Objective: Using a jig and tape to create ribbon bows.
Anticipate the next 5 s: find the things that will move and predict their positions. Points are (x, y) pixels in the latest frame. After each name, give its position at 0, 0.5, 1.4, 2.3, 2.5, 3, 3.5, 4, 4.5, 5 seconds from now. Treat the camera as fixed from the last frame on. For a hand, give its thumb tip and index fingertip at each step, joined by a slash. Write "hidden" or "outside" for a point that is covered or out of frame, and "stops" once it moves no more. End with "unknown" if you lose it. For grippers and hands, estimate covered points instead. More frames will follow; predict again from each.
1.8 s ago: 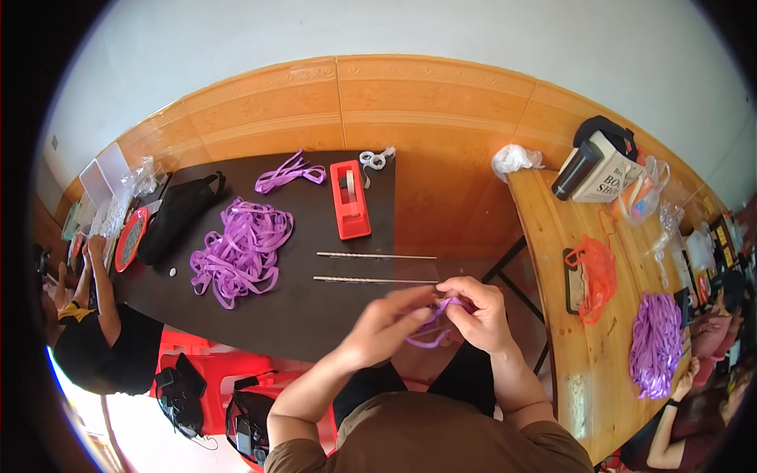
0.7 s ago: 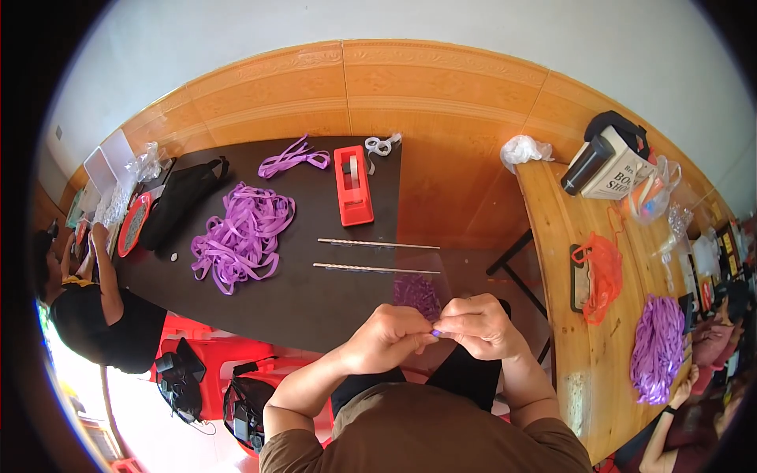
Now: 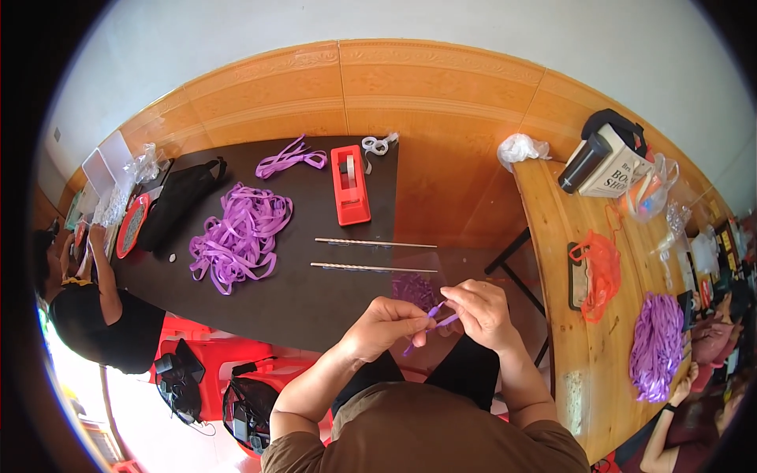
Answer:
purple ribbon loop: (434, 318) (431, 308) (459, 294) (414, 291) (419, 294) (439, 300) (431, 300) (423, 299) (417, 311) (444, 328)
left hand: (425, 321)/(433, 326) (416, 316)/(426, 322) (425, 340)/(434, 338) (339, 289)/(351, 270) (349, 293)/(352, 262) (355, 306)/(369, 293) (347, 318)/(353, 313) (330, 308)/(341, 281) (342, 306)/(344, 277) (436, 325)/(441, 302)
right hand: (452, 302)/(449, 292) (466, 297)/(463, 293) (505, 256)/(501, 242) (490, 300)/(485, 296) (497, 302)/(493, 297) (519, 282)/(517, 272) (523, 281)/(523, 270) (517, 283)/(517, 275) (510, 282)/(509, 278) (464, 322)/(462, 316)

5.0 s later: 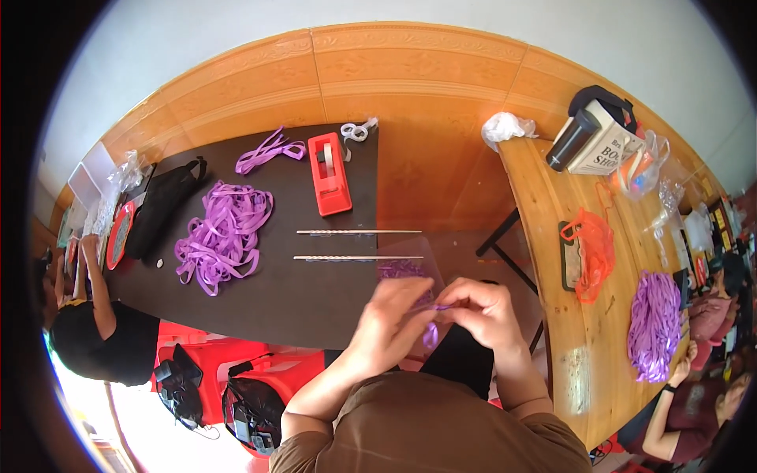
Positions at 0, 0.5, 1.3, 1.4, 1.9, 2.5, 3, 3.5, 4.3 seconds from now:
purple ribbon loop: (431, 317) (427, 312) (410, 302) (407, 302) (386, 284) (439, 310) (428, 252) (400, 246) (400, 279)
left hand: (422, 315)/(425, 290) (423, 309)/(428, 312) (400, 282)/(400, 281) (390, 272)/(392, 276) (325, 236)/(330, 244) (436, 320)/(438, 321) (427, 270)/(430, 266) (401, 263)/(404, 257) (407, 316)/(414, 314)
right hand: (452, 309)/(449, 303) (442, 308)/(440, 297) (445, 317)/(434, 300) (446, 317)/(437, 304) (467, 293)/(451, 296) (448, 309)/(441, 297) (432, 236)/(425, 222) (391, 237)/(385, 227) (403, 332)/(397, 327)

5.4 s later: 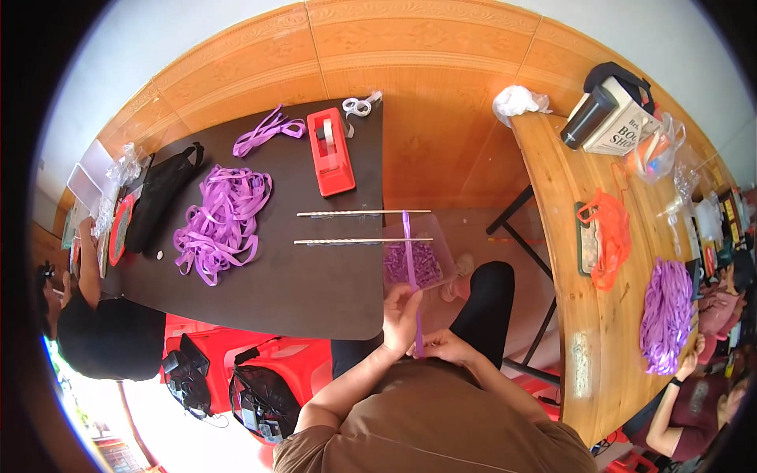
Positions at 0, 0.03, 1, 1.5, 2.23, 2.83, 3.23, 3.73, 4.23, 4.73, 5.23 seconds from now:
purple ribbon loop: (412, 274) (412, 273) (413, 267) (407, 258) (404, 190) (409, 230) (409, 248) (409, 253) (408, 216) (412, 228) (409, 227)
left hand: (420, 295)/(417, 293) (419, 291)/(417, 288) (416, 290)/(430, 292) (411, 308)/(429, 313) (410, 248)/(402, 230) (408, 248)/(419, 247) (410, 294)/(422, 297) (416, 320)/(425, 323) (425, 283)/(427, 274) (410, 223)/(399, 207) (412, 241)/(417, 232)
right hand: (417, 350)/(411, 350) (418, 353)/(411, 352) (447, 276)/(450, 263) (411, 275)/(408, 270) (402, 197)/(403, 207) (416, 263)/(409, 265) (426, 284)/(418, 272) (412, 292)/(409, 285) (406, 201)/(409, 200) (404, 209)/(404, 215) (428, 246)/(423, 250)

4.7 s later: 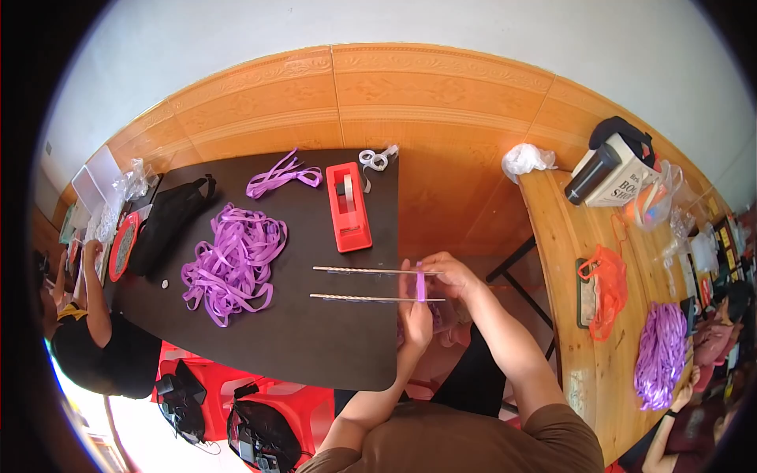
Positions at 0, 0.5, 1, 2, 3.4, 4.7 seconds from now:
left hand: (420, 282)/(409, 265) (421, 299)/(426, 290) (419, 301)/(419, 296) (407, 297)/(425, 299) (396, 294)/(424, 295) (403, 290)/(413, 283)
right hand: (413, 267)/(413, 272) (435, 302)/(430, 306) (450, 315)/(447, 318) (362, 209)/(371, 220) (393, 248)/(395, 253) (411, 283)/(426, 278)

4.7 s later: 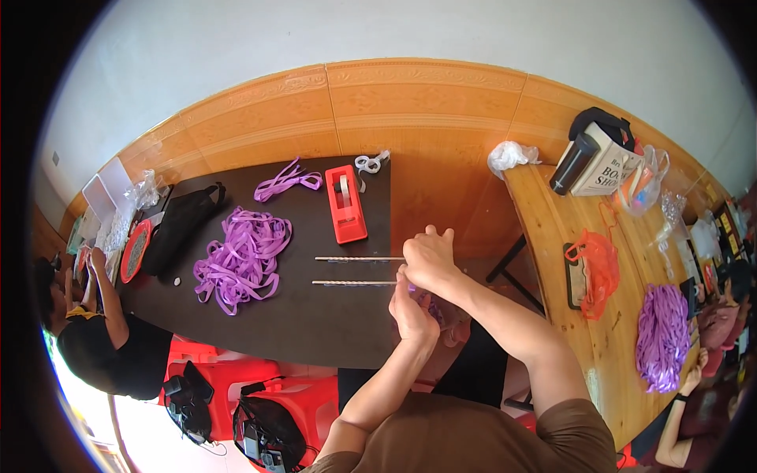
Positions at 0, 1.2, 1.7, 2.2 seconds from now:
purple ribbon loop: (412, 285) (410, 267) (409, 270) (415, 269)
left hand: (398, 276)/(408, 272) (406, 271)/(414, 276) (404, 273)/(414, 280) (421, 279)/(413, 287)
right hand: (406, 271)/(419, 266) (426, 265)/(429, 275) (408, 275)/(406, 275) (429, 244)/(423, 238)

